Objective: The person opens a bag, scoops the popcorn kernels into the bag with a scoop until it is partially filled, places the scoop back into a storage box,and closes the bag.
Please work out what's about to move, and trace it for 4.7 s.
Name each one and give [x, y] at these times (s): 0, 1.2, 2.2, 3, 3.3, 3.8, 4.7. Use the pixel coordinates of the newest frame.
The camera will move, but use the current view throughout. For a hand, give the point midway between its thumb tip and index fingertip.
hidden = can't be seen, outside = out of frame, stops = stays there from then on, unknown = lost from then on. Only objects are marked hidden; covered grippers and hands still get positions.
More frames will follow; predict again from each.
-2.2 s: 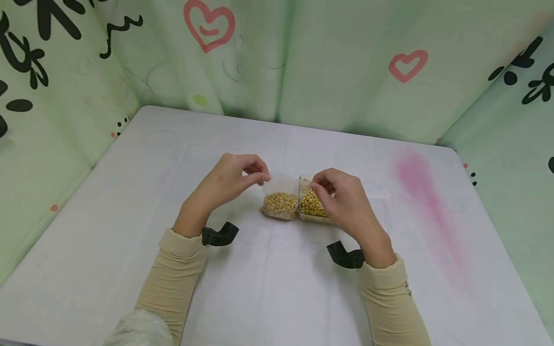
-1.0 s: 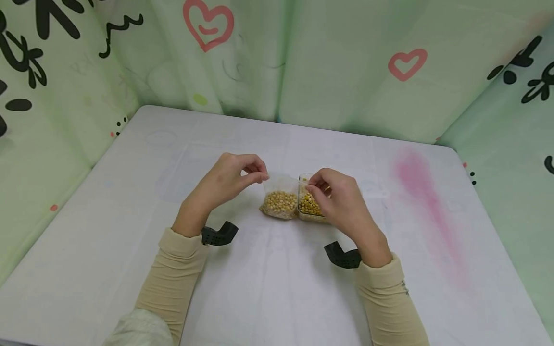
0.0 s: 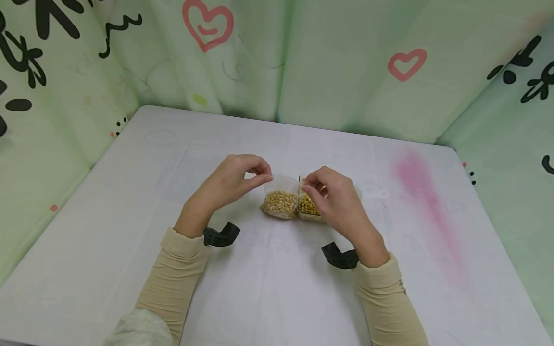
left hand: [277, 180] [285, 184] [292, 187] [288, 182] [288, 183] [295, 186] [279, 177]
right hand: [311, 187] [306, 188] [300, 189] [310, 186] [311, 186] [304, 188] [311, 186]

